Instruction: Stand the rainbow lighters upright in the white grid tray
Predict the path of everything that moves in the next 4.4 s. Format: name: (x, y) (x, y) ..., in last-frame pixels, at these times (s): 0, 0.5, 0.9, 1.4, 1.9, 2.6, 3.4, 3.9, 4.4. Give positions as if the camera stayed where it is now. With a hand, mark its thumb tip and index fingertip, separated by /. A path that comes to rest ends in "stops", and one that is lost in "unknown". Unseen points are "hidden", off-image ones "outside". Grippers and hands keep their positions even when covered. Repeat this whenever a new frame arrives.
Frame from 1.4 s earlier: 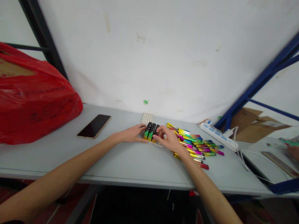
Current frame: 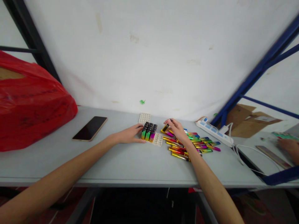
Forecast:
silver and gold lighter: (166, 127) (164, 127) (163, 126) (161, 126) (158, 129) stops
blue and gold lighter: hidden hidden hidden hidden hidden (179, 129) (182, 122) (181, 124) (179, 123)
left hand: (146, 143)/(148, 129) (146, 143)/(148, 129) (146, 143)/(148, 129) (146, 143)/(148, 129) (146, 143)/(148, 129) (146, 142)/(146, 129) (143, 137)/(144, 124) unknown

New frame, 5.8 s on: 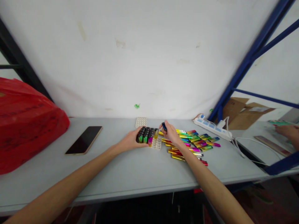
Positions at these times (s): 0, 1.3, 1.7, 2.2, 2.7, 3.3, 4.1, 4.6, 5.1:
blue and gold lighter: (164, 127) (156, 135) (156, 135) (156, 135) (156, 135) (156, 135) hidden hidden hidden
red and gold lighter: hidden (167, 130) (167, 132) (168, 125) (168, 123) (169, 125) (157, 135) stops
right hand: (164, 120)/(160, 129) (165, 130)/(165, 129) (167, 132)/(165, 131) (166, 122)/(167, 124) (164, 122)/(164, 127) (163, 122)/(166, 129) (154, 137)/(155, 135) (155, 133)/(156, 131) (173, 131)/(173, 130)

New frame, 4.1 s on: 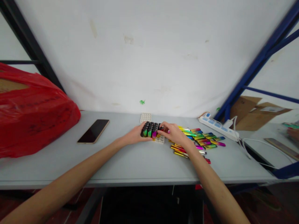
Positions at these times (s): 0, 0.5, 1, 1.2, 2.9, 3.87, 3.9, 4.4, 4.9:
magenta and gold lighter: hidden hidden (181, 127) (180, 128) (170, 123) (163, 132) (163, 132) (159, 134) (159, 134)
right hand: (158, 132)/(159, 130) (159, 129)/(160, 126) (176, 128)/(177, 127) (174, 133)/(176, 128) (164, 120)/(168, 128) (159, 127)/(162, 132) (159, 127)/(161, 132) (156, 133)/(157, 131) (164, 125)/(162, 122)

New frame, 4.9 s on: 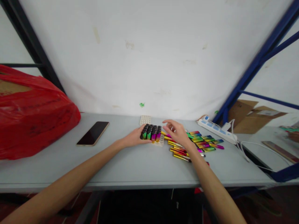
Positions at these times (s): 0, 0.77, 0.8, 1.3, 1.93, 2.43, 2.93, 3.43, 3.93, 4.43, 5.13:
magenta and gold lighter: (167, 136) (169, 129) (170, 129) (169, 123) (174, 126) (173, 126) (165, 129) (160, 137) (157, 139) stops
red and gold lighter: hidden hidden hidden hidden hidden hidden hidden hidden hidden (171, 137) (173, 128)
right hand: (163, 128)/(162, 124) (170, 131)/(170, 129) (170, 130)/(171, 128) (172, 119)/(172, 121) (167, 121)/(171, 130) (167, 122)/(169, 128) (163, 127)/(162, 129) (156, 135)/(157, 134) (155, 139)/(157, 137) (167, 139)/(167, 139) (166, 128)/(169, 128)

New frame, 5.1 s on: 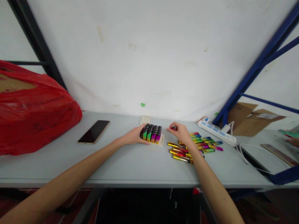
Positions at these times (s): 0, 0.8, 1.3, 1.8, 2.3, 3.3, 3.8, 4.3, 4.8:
red and gold lighter: (173, 128) (172, 127) (169, 127) (163, 131) stops
right hand: (166, 128)/(169, 129) (165, 123)/(171, 132) (164, 125)/(166, 131) (161, 128)/(163, 133) (160, 134)/(162, 135) (169, 131)/(172, 130) (171, 129)/(167, 125) (168, 125)/(168, 129) (166, 127)/(170, 133)

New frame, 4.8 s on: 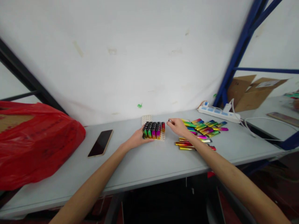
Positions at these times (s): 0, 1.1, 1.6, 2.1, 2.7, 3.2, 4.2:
silver and gold lighter: (170, 121) (164, 129) stops
red and gold lighter: hidden hidden hidden (186, 139) (170, 124) (174, 115) hidden
right hand: (167, 122)/(172, 127) (162, 130)/(162, 130) (167, 129)/(168, 127) (181, 142)/(176, 135) (170, 124)/(174, 121) (174, 119)/(172, 113) unknown

